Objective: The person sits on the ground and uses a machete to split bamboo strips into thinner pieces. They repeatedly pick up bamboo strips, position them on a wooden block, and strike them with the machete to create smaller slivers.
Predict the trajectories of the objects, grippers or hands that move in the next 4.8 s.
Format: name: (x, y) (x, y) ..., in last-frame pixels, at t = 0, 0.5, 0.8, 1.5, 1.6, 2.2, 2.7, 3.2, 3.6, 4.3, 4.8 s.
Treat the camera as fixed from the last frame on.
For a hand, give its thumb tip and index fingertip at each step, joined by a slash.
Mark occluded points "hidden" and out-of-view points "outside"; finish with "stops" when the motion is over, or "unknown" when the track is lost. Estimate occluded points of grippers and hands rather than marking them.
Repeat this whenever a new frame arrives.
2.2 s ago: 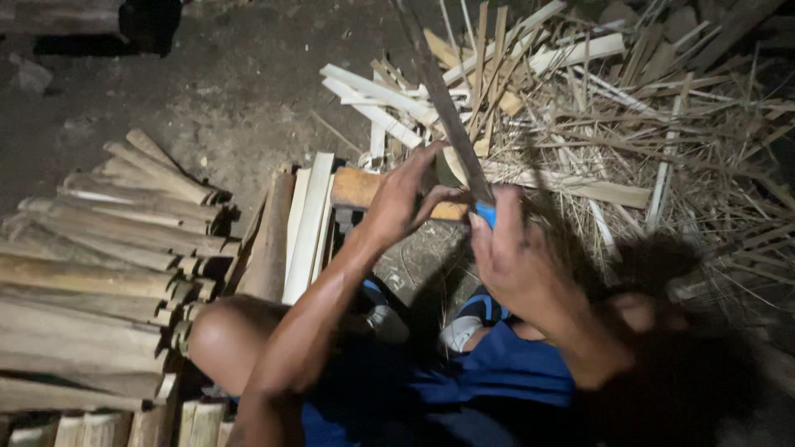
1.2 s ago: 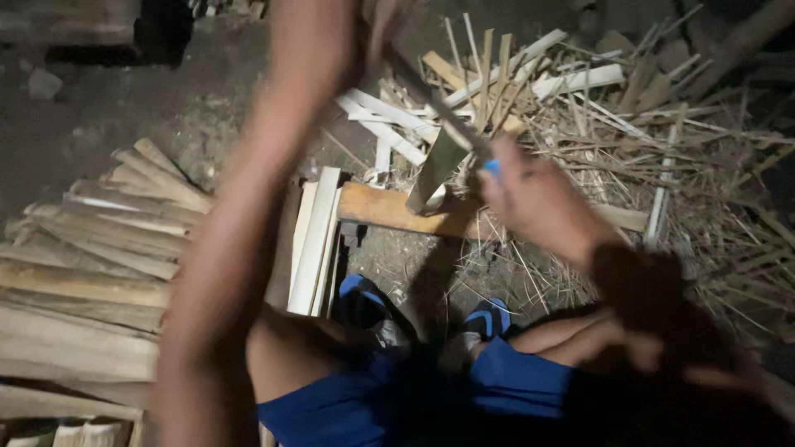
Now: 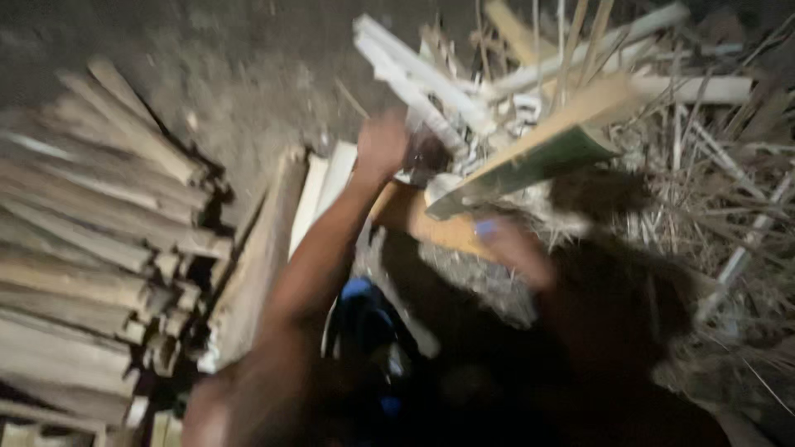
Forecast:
machete with blue handle: (455, 202) (445, 245) (415, 210) (427, 188) (436, 175) (434, 229) (512, 209) (493, 145) (467, 223) (523, 216) (457, 268)
green-skinned bamboo strip: (528, 168) (489, 161) (371, 192) (401, 195) (396, 171) (389, 171) (395, 155) (389, 166) (393, 171) (410, 216) (395, 254)
pale bamboo offcut with round node: (547, 124) (546, 120) (530, 128) (496, 147) (516, 155) (470, 147) (472, 156) stops
left hand: (439, 135)/(421, 126) (526, 131)/(524, 102) (302, 143)/(328, 143) (366, 167)/(360, 122) (410, 172)/(381, 124) (408, 146)/(385, 108) (418, 130)/(384, 91) (400, 146)/(367, 110) (401, 143)/(375, 109) (346, 164)/(333, 129) (347, 210)/(336, 206)
right hand: (478, 230)/(482, 214) (461, 275)/(465, 264) (420, 271)/(424, 265) (448, 269)/(449, 258) (461, 245)/(469, 236) (455, 257)/(461, 253) (479, 242)/(484, 232) (476, 229)/(476, 226) (469, 244)/(474, 246) (527, 277)/(536, 263) (485, 306)/(489, 295)

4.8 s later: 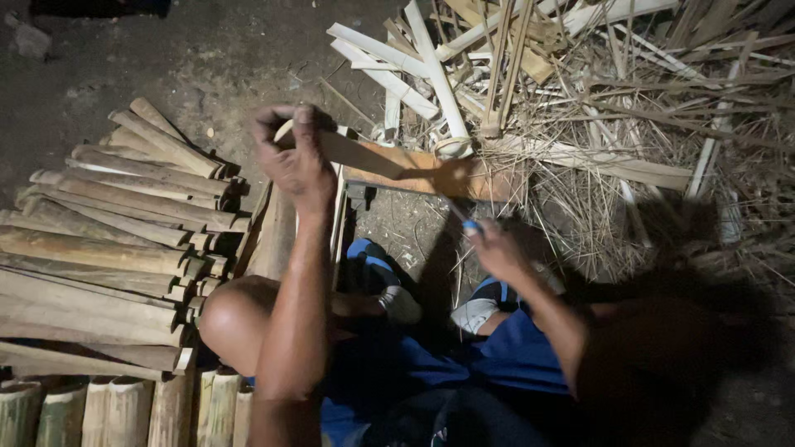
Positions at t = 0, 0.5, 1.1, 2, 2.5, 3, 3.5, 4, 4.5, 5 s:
machete with blue handle: (447, 199) (505, 161) (398, 166) (388, 173) (384, 128) (410, 154) (393, 181) (455, 186) (469, 174) (383, 167)
green-skinned bamboo strip: (354, 153) (378, 152) (377, 149) (367, 138) (353, 118) (365, 126) (358, 113) (337, 98) (367, 96) (364, 142)
pale bamboo offcut with round node: (437, 81) (430, 67) (425, 43) stops
left hand: (303, 113)/(294, 113) (344, 103)/(334, 108) (361, 119)/(346, 121) (319, 99)/(324, 98) (350, 102)/(340, 86) (359, 79)/(343, 72) (324, 74)/(313, 67) (371, 130)/(352, 117) (389, 127)/(380, 119) (296, 87)/(318, 82)
right hand: (476, 229)/(482, 221) (544, 191)/(559, 197) (439, 220)/(430, 230) (413, 216)/(414, 207) (428, 206)/(427, 221) (438, 204)/(438, 212) (420, 202)/(423, 208) (476, 218)/(479, 224) (481, 208)/(480, 230) (424, 223)/(424, 222)

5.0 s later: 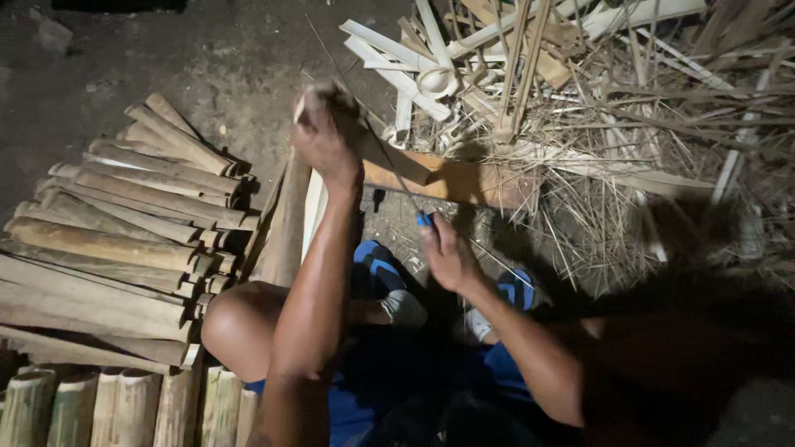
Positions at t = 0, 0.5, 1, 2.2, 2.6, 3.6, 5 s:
machete with blue handle: (394, 170) (399, 173) (397, 137) (397, 168) (340, 203) (339, 195) (502, 118)
green-skinned bamboo strip: (375, 149) (373, 148) (375, 129) (278, 118) (206, 217) (166, 192) (166, 192)
brown curved bamboo strip: (283, 223) (283, 223) (283, 223) (283, 223) (283, 223) (231, 223) (517, 169)
left hand: (310, 93)/(332, 87) (317, 115)/(339, 117) (373, 108)/(343, 90) (300, 128)/(277, 134) (283, 224)/(258, 236) (297, 227)/(276, 222) (505, 184)/(493, 128)
right hand: (433, 228)/(433, 227) (441, 241)/(439, 231) (444, 229)/(443, 228) (435, 221)/(437, 237) (378, 234)/(384, 250) (375, 230)/(381, 243) (529, 227)/(537, 194)

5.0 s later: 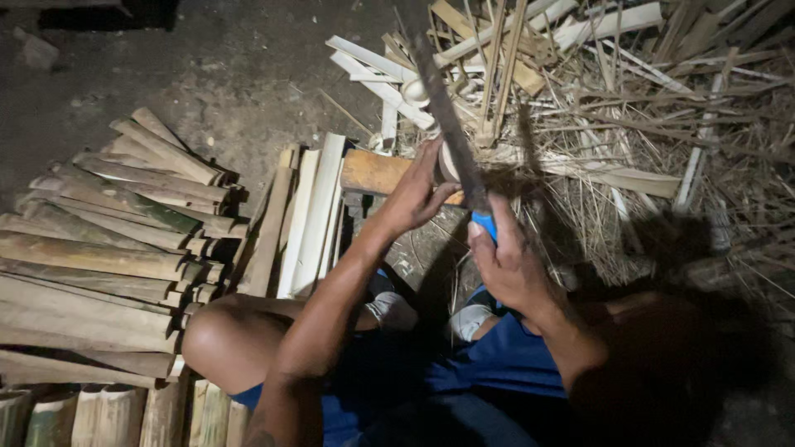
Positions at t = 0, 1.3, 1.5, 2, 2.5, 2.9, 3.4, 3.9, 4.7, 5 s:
machete with blue handle: (447, 120) (448, 103) (445, 105) (431, 88) (435, 157) (436, 194) (422, 187) (423, 199) (394, 153) (452, 151)
brown curved bamboo strip: (447, 164) (456, 161) (448, 158) (421, 148) (399, 110) (427, 163) (334, 73) (332, 62) (325, 71) (336, 80)
left hand: (460, 185)/(444, 131) (459, 182)/(448, 125) (457, 179)/(445, 119) (356, 52)/(337, 20) (336, 43)/(329, 35) (365, 114)/(368, 97) (365, 82)/(361, 50) (373, 63)/(346, 26) (333, 71)/(311, 33) (335, 62)/(316, 25)
right hand: (478, 223)/(484, 191) (481, 211)/(493, 190) (476, 207)/(491, 184) (477, 176)/(487, 153) (448, 175)/(455, 161) (442, 211)/(448, 204) (424, 208)/(440, 200) (424, 206)/(423, 203) (425, 191)/(430, 190) (433, 186)/(446, 174)

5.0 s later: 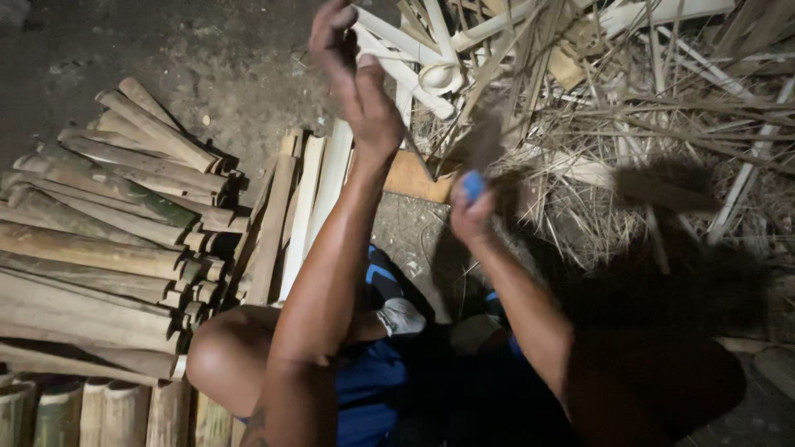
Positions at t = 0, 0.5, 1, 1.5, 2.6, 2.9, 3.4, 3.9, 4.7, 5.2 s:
machete with blue handle: (479, 149) (487, 193) (432, 135) (434, 152) (437, 179) (423, 154) (457, 190) (561, 125) (448, 200) (452, 202)
brown curved bamboo strip: (395, 118) (396, 126) (421, 163) (412, 157) (403, 144) (398, 146) (403, 161) (416, 125) (384, 157) (376, 154)
left hand: (370, 60)/(350, 15) (364, 83)/(350, 57) (433, 150)/(420, 146) (394, 132)/(388, 130) (384, 117)/(368, 117) (392, 129)/(378, 126) (368, 153)/(368, 134) (438, 143)/(439, 129) (351, 131)/(364, 137) (350, 123)/(352, 125)
right hand: (456, 187)/(471, 174) (489, 235)/(494, 222) (473, 239)/(466, 251) (462, 231)/(463, 241) (449, 215)/(444, 230) (460, 217)/(458, 227) (473, 223)/(479, 228) (568, 187)/(573, 189) (448, 217)/(448, 223) (463, 230)/(463, 237)

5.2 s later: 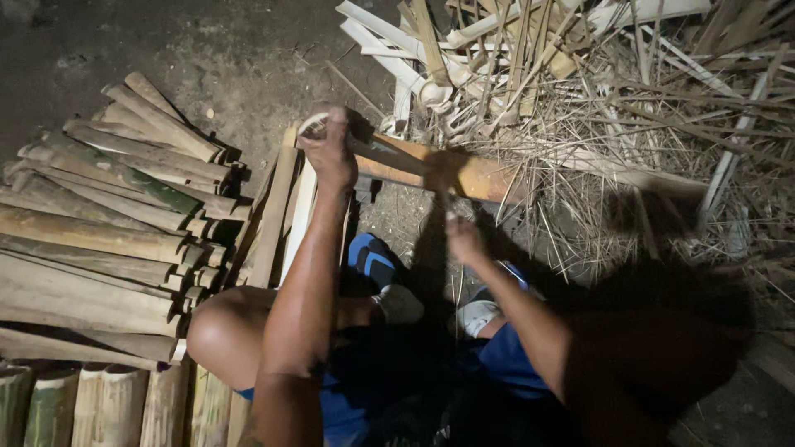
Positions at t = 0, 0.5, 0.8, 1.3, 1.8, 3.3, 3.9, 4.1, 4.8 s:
machete with blue handle: (445, 195) (418, 156) (418, 147) (434, 164) (321, 204) (389, 137) (532, 115) (541, 116) (495, 113)
brown curved bamboo strip: (370, 147) (375, 126) (372, 120) (329, 117) (197, 207) (112, 183) stops
pale wide bamboo strip: (306, 217) (306, 217) (306, 217) (306, 217) (306, 217) (296, 130) (458, 133) (485, 156) (495, 173)
left hand: (343, 111)/(345, 114) (377, 114)/(345, 93) (367, 100)/(321, 89) (348, 125)/(324, 115) (266, 225)/(241, 237) (339, 199)/(321, 179) (464, 152)/(426, 94) (481, 175)/(458, 108) (481, 189)/(474, 128)
right hand: (455, 222)/(455, 229) (440, 211)/(437, 220) (442, 203)/(441, 207) (442, 202)/(443, 219) (357, 228)/(365, 245) (417, 213)/(421, 225) (528, 229)/(538, 202) (541, 231)/(550, 188) (515, 233)/(514, 202)

